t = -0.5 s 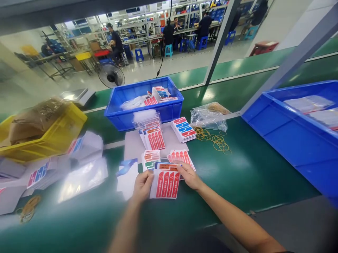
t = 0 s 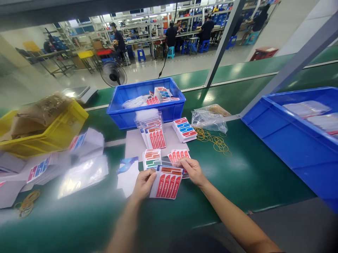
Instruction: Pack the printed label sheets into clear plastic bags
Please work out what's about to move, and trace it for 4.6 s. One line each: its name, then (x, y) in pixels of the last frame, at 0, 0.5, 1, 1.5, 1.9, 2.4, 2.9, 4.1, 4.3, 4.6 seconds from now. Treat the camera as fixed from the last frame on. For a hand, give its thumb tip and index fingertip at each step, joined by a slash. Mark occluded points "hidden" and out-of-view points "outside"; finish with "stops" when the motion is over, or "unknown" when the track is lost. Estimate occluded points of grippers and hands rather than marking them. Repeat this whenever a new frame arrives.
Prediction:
clear bag packed with red label sheets: (166, 181) (168, 189) (169, 206) (167, 204) (168, 200) (168, 197) (164, 193) (150, 131) (155, 137) (155, 137)
left hand: (155, 174)/(153, 183) (147, 177)/(153, 173) (160, 179)/(156, 182) (161, 181)/(157, 185) (158, 183)/(154, 186) (154, 181)/(151, 185) (148, 178)/(147, 182) (128, 163)/(127, 163) (126, 169)/(121, 165) (128, 173)/(120, 171)
right hand: (182, 159)/(177, 167) (170, 175)/(166, 179) (163, 192)/(171, 198) (163, 188)/(165, 196) (165, 184)/(165, 191) (167, 180)/(168, 187) (167, 182)/(165, 185) (153, 139)/(143, 139) (155, 152)/(146, 146) (159, 171)/(150, 157)

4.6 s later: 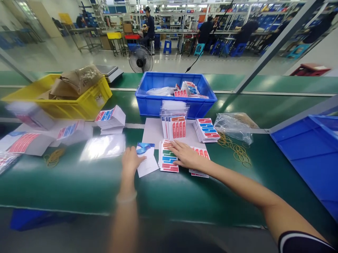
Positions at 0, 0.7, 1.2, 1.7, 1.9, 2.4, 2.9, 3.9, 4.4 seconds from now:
white card with blue header: (147, 159) (147, 155) (146, 152) (148, 151) (145, 151) (145, 151) (155, 160) (162, 167) (163, 168)
multicolour label sheet: (170, 157) (170, 157) (170, 157) (170, 157) (170, 156) (169, 156) (165, 161) (171, 167) (172, 168)
left hand: (145, 156)/(137, 152) (142, 144)/(138, 144) (142, 142)/(147, 141) (143, 143)/(142, 142) (137, 141)/(138, 141) (138, 141)/(139, 141) (155, 144)/(159, 144) (171, 153)/(170, 149) (172, 153)/(172, 152)
right hand: (175, 163)/(169, 147) (174, 162)/(176, 147) (175, 158)/(176, 145) (175, 153)/(175, 145) (180, 147)/(180, 146) (173, 150)/(175, 147) (172, 151)/(175, 150) (207, 173)/(203, 165) unknown

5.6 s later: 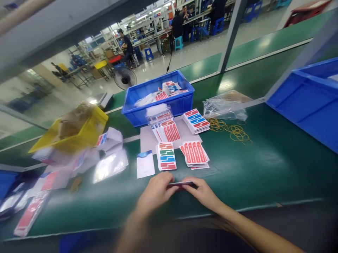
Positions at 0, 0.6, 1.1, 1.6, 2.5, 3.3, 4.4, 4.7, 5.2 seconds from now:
red label sheet: (181, 184) (177, 189) (179, 187) (180, 190) (183, 194) (184, 198) (183, 201) (180, 196) (196, 185)
clear plastic bag: (111, 165) (108, 166) (110, 165) (110, 165) (170, 180) (168, 185) (167, 185) (167, 195) (144, 193)
left hand: (173, 184)/(172, 183) (125, 163)/(124, 164) (122, 162)/(122, 163) (124, 160)/(126, 161) (181, 196)/(184, 194) (185, 198)/(185, 204) (175, 197)/(178, 204) (184, 202)/(187, 208) (145, 193)/(146, 202)

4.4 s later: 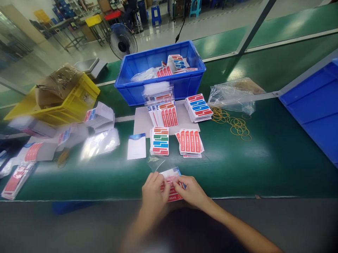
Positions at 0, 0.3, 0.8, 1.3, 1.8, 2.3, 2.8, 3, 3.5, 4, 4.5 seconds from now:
red label sheet: (171, 186) (169, 181) (187, 174) (192, 175) (194, 188) (190, 190) (179, 185) (171, 180) (175, 178) (175, 170) (180, 174)
clear plastic bag: (157, 169) (156, 178) (133, 175) (153, 173) (157, 177) (160, 171) (164, 178) (169, 179) (177, 176) (175, 168) (179, 173)
left hand: (164, 181)/(165, 189) (172, 188)/(173, 193) (133, 177)/(133, 186) (166, 176)/(167, 182) (173, 179)/(175, 186) (175, 182)/(178, 187) (176, 183)/(178, 190) (183, 192)/(186, 198) (174, 168)/(175, 157) (168, 156)/(167, 159) (172, 161)/(171, 165)
right hand: (176, 182)/(177, 191) (178, 180)/(179, 188) (194, 178)/(200, 159) (196, 179)/(190, 172) (196, 191)/(189, 186) (194, 190)/(185, 185) (192, 188)/(183, 177) (184, 188)/(181, 180) (183, 171)/(183, 174) (182, 156)/(183, 159) (180, 159)/(181, 163)

